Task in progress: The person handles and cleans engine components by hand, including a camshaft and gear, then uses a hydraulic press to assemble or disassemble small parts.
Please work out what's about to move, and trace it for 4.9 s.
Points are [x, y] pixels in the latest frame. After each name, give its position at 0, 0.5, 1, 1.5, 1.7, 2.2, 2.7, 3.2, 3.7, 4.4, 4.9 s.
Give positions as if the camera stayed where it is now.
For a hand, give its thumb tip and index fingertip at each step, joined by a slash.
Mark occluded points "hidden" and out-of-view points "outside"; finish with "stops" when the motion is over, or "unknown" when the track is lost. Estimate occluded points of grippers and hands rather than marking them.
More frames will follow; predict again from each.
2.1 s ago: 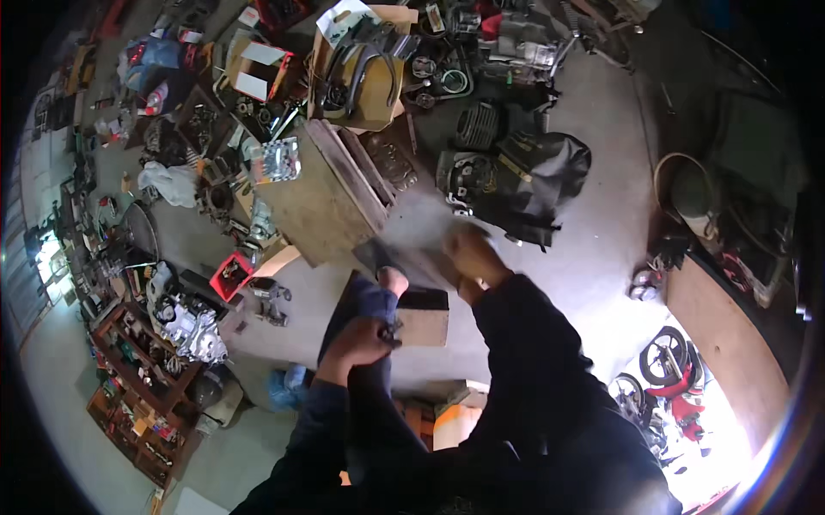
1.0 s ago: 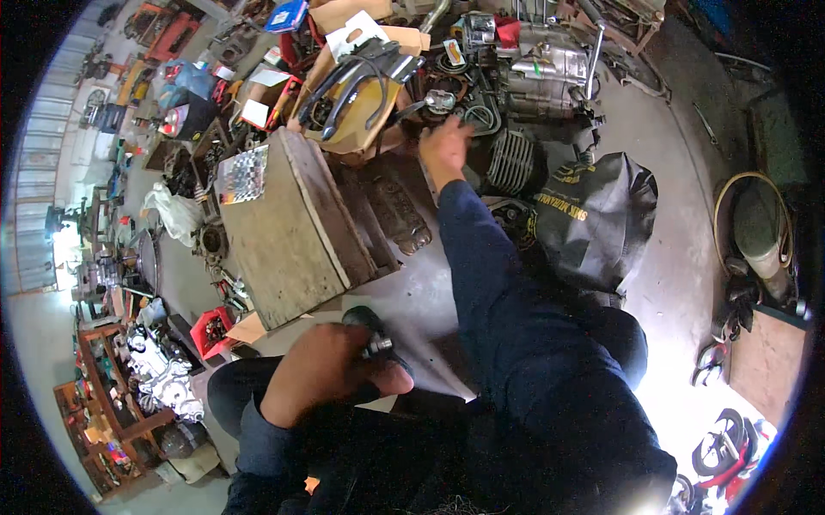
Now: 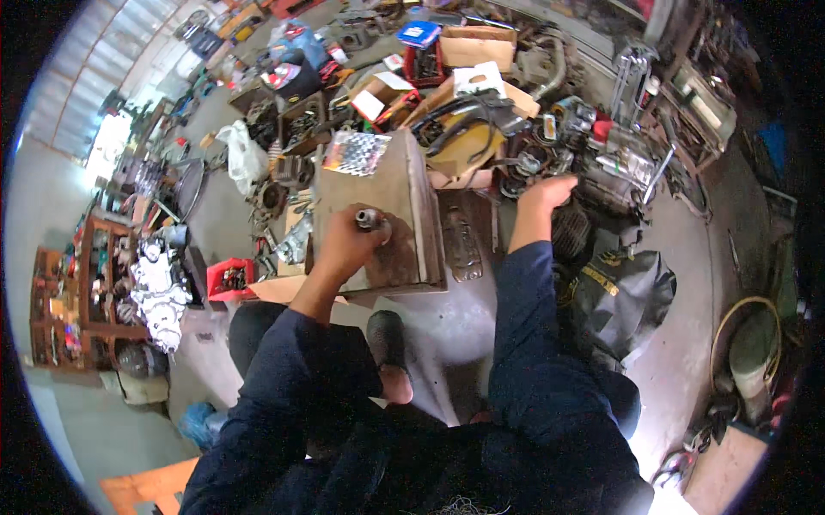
steel camshaft with large bearing: [567, 184] [524, 106] [432, 130] [364, 190] [365, 197] [368, 198] [365, 203] [352, 194] [342, 206] [371, 206] [373, 193]
left hand: [385, 229]/[378, 221] [380, 236]/[366, 215] [344, 189]/[314, 144] [355, 211]/[343, 166] [347, 213]/[347, 166] [325, 221]/[349, 174] [314, 204]/[334, 186] [303, 205]/[312, 162] [313, 222]/[306, 175] [373, 236]/[342, 195] [343, 216]/[324, 195]
right hand: [570, 174]/[554, 166] [548, 101]/[525, 110] [455, 118]/[449, 122] [388, 170]/[397, 171] [392, 173]/[400, 173] [423, 130]/[396, 176] [415, 164]/[377, 178] [409, 150]/[358, 198] [396, 151]/[349, 207] [402, 151]/[374, 199] [426, 142]/[403, 172]

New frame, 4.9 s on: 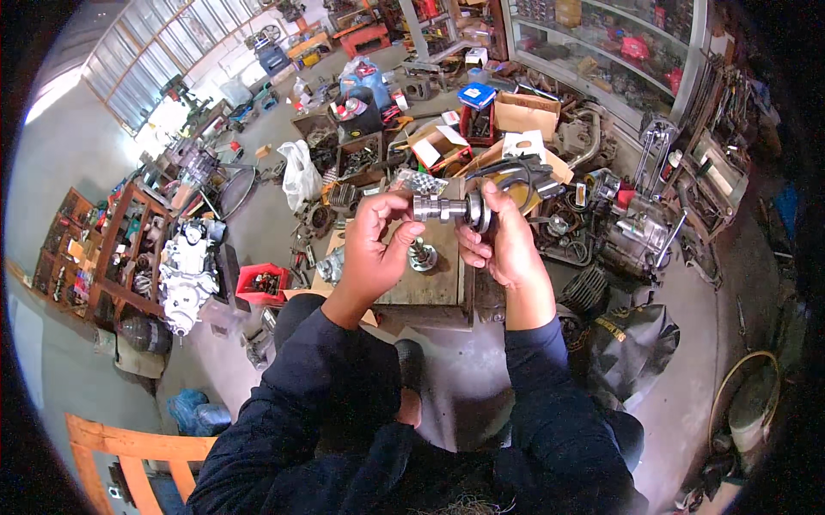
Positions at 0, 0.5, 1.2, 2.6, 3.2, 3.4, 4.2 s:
steel camshaft with large bearing: [451, 209] [449, 211] [358, 227] hidden [109, 336] [96, 293] [132, 161]
left hand: [420, 225]/[409, 206] [421, 221]/[414, 192] [323, 211]/[351, 207] outside [106, 321]/[113, 329] [93, 281]/[102, 285] [134, 157]/[137, 159]
right hand: [492, 180]/[471, 201] [488, 180]/[462, 210] [424, 254]/[431, 219] [578, 337]/[603, 324] [207, 200]/[236, 200] [226, 174]/[246, 176] [236, 89]/[242, 92]

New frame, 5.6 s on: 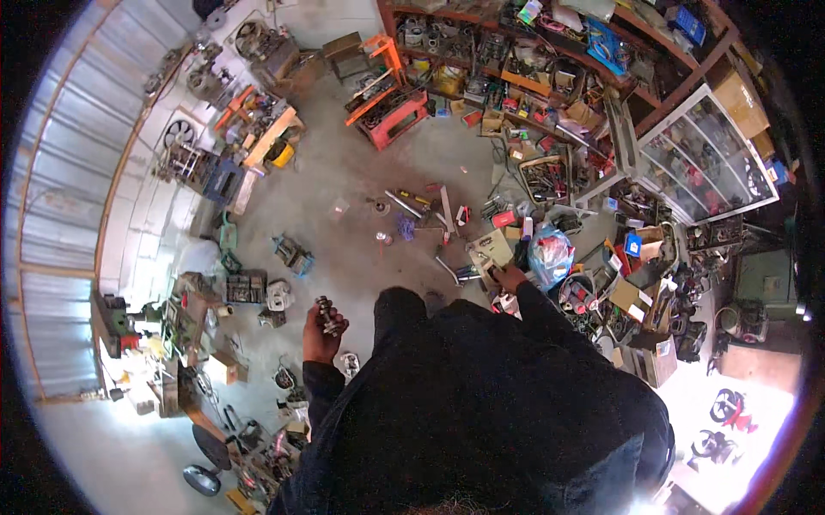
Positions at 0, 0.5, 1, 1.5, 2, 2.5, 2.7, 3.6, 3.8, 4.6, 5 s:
small steel camshaft: [492, 270] [501, 267] [513, 171] [507, 147] [487, 117] hidden hidden [513, 176] [507, 177] stops
steel camshaft with large bearing: [326, 315] [352, 153] [506, 37] [586, 39] [607, 55] [589, 84] [579, 98] [538, 145] [555, 158] [560, 148] [560, 147]
left hand: [317, 305]/[328, 304] [348, 143]/[359, 147] [504, 27]/[515, 35] [590, 33]/[595, 44] [614, 55]/[615, 64] [598, 85]/[593, 91] [586, 99]/[582, 106] [542, 146]/[538, 150] [561, 158]/[559, 164] [566, 145]/[565, 152] [563, 144]/[567, 152]
right hand: [492, 276]/[497, 278] [495, 271]/[499, 281] [507, 167]/[509, 178] [497, 139]/[502, 162] [479, 110]/[485, 125] [453, 106]/[453, 112] [451, 100]/[449, 107] [508, 176]/[506, 177] [502, 178]/[501, 180] [570, 165]/[570, 166] [550, 190]/[549, 193]

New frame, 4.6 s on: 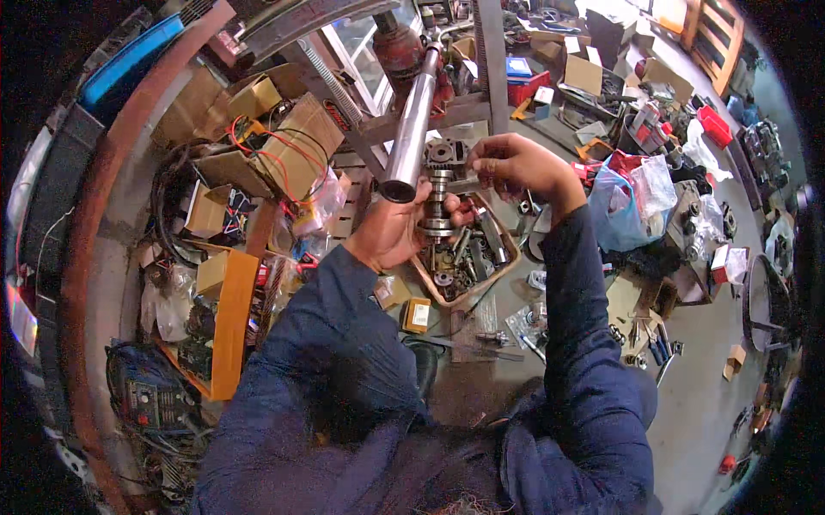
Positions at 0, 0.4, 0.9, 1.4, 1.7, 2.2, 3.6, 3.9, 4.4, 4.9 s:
steel camshaft with large bearing: [438, 206] [438, 205] [388, 199] [393, 162] [396, 144] [437, 149] hidden [425, 167] [426, 163] [427, 160]
finned engine cylinder block: [445, 153] [445, 153] [445, 153] [445, 153] [445, 153] [445, 153] [440, 198] [480, 255] [539, 231] [544, 235]
left hand: [425, 182]/[448, 185] [430, 191]/[448, 179] [392, 162]/[401, 168] [413, 147]/[404, 139] [407, 149]/[401, 142] [424, 146]/[418, 140] [403, 158]/[394, 143] [422, 152]/[412, 139] [428, 158]/[418, 144] [422, 155]/[409, 142]
right hand: [478, 170]/[475, 173] [484, 233]/[488, 234] [492, 230]/[494, 225] [442, 160]/[431, 147] [437, 229]/[431, 214] [480, 248]/[485, 247] [445, 200]/[444, 172] [490, 270]/[492, 247] [538, 245]/[552, 214] [488, 252]/[490, 253]

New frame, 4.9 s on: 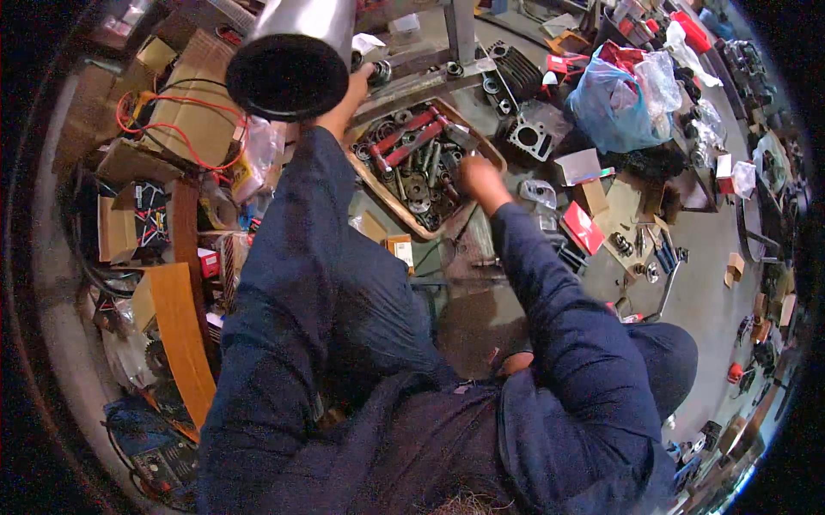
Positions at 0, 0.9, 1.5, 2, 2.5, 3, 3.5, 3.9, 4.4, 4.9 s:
steel camshaft with large bearing: [373, 71] [421, 114] [408, 133] [406, 108] [405, 80] [410, 74] [413, 75] [404, 75] [397, 77] [397, 79]
flat steel bar: hidden hidden hidden hidden hidden [430, 77] [423, 80] [413, 77] stops
left hand: [364, 66]/[345, 54] [418, 122]/[416, 104] [400, 133]/[411, 125] [428, 110]/[421, 108] [378, 107]/[383, 88] [384, 102]/[393, 87] [380, 106]/[392, 89] [381, 103]/[395, 87] [373, 106]/[385, 88] [378, 98]/[389, 86]
right hand: [464, 165]/[466, 166] [433, 113]/[415, 117] [429, 133]/[434, 128] [452, 178]/[461, 167] [472, 179]/[476, 178] [435, 96]/[442, 82] [430, 97]/[436, 83] [422, 96]/[427, 78] [475, 186]/[484, 189] [474, 145]/[476, 136]

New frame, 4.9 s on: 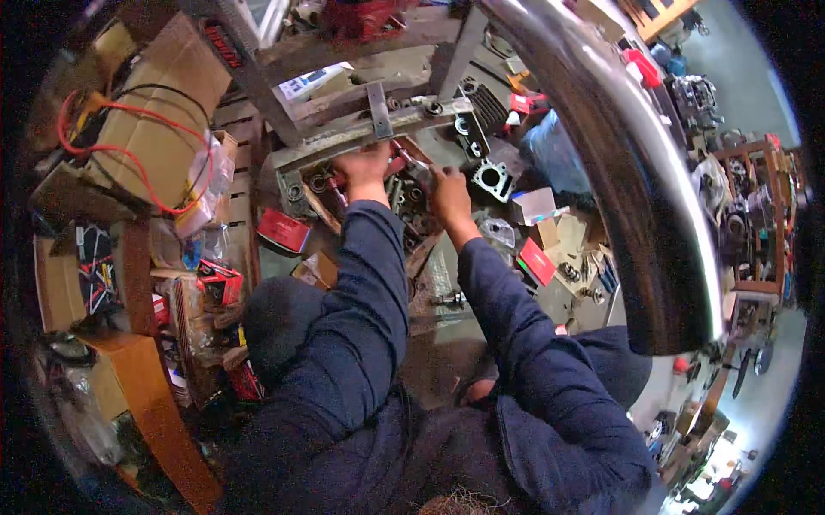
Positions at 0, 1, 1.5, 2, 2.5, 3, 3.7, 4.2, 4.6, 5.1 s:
wider flat steel bar: [423, 175] [433, 171] [341, 133] [350, 121] [346, 122] [346, 122] [346, 122] [344, 118] stops
left hand: [344, 127]/[354, 115] [328, 148]/[341, 124] [335, 159]/[350, 137] [339, 160]/[354, 139] [331, 146]/[346, 125] [331, 140]/[350, 123] [324, 137]/[342, 125] [332, 142]/[350, 131] [343, 150]/[359, 136] [335, 141]/[350, 124]
right hand: [434, 182]/[435, 173] [465, 169]/[454, 172] [355, 152]/[354, 151] [365, 145]/[371, 146] [375, 130]/[391, 112] [369, 131]/[385, 115] [362, 135]/[382, 118] [357, 133]/[382, 113] [341, 131]/[378, 107] [344, 127]/[375, 102]

